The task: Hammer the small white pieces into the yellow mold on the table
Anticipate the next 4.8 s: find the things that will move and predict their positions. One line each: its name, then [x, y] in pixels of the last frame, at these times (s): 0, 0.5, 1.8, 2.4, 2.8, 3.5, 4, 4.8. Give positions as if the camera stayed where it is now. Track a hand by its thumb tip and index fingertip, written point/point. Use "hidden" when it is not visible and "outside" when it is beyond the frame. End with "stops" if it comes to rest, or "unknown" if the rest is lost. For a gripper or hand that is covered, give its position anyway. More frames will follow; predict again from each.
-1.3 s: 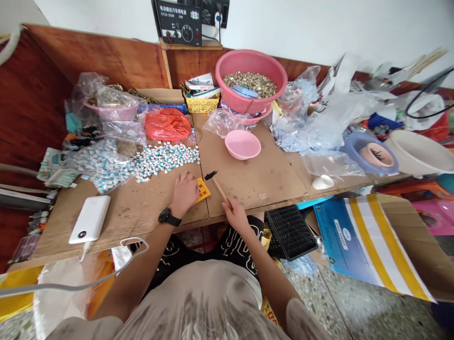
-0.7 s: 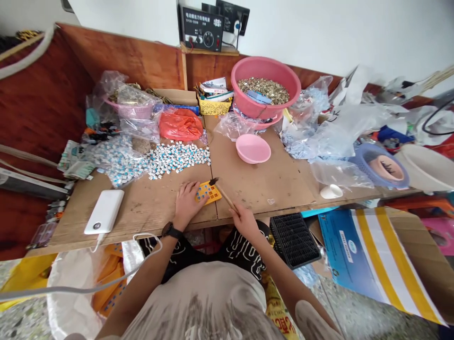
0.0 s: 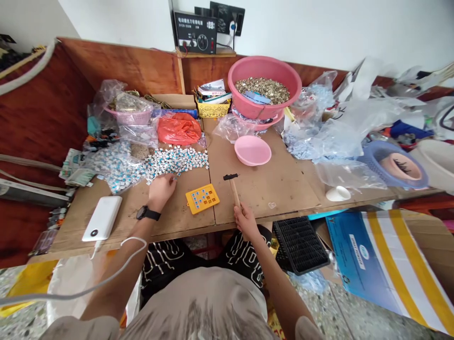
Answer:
small wooden-handled hammer: [235, 192] [235, 191] [236, 191] [236, 191] [236, 192] [225, 200] [235, 196] [240, 196]
small white and blue piece: [174, 178] [195, 188] hidden hidden hidden hidden hidden hidden
small white and blue piece: hidden hidden hidden hidden hidden hidden [175, 177] [196, 182]
left hand: [174, 181]/[175, 181] [194, 188]/[195, 187] [211, 191]/[211, 192] [211, 192]/[211, 194] [210, 193]/[210, 193] [207, 203]/[204, 191] [177, 180]/[178, 178] [195, 183]/[196, 183]
right hand: [233, 207]/[233, 206] [234, 206]/[233, 206] [235, 205]/[233, 206] [234, 205]/[233, 205] [235, 206]/[233, 206] [231, 219]/[229, 212] [233, 212]/[233, 211] [238, 210]/[235, 209]

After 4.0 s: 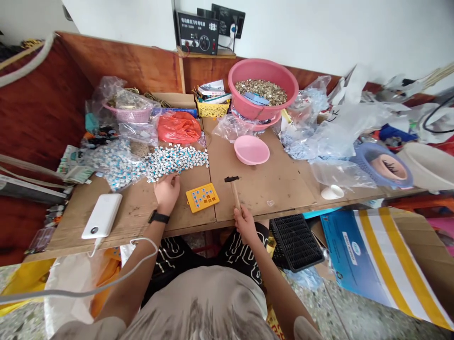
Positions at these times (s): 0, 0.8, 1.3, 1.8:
small white and blue piece: [176, 176] [197, 181] hidden hidden
left hand: [178, 178]/[179, 176] [196, 181]/[197, 182] [209, 195]/[211, 197] [207, 203]/[205, 192]
right hand: [234, 209]/[233, 209] [239, 208]/[236, 207] [239, 208]/[236, 207] [235, 219]/[231, 213]

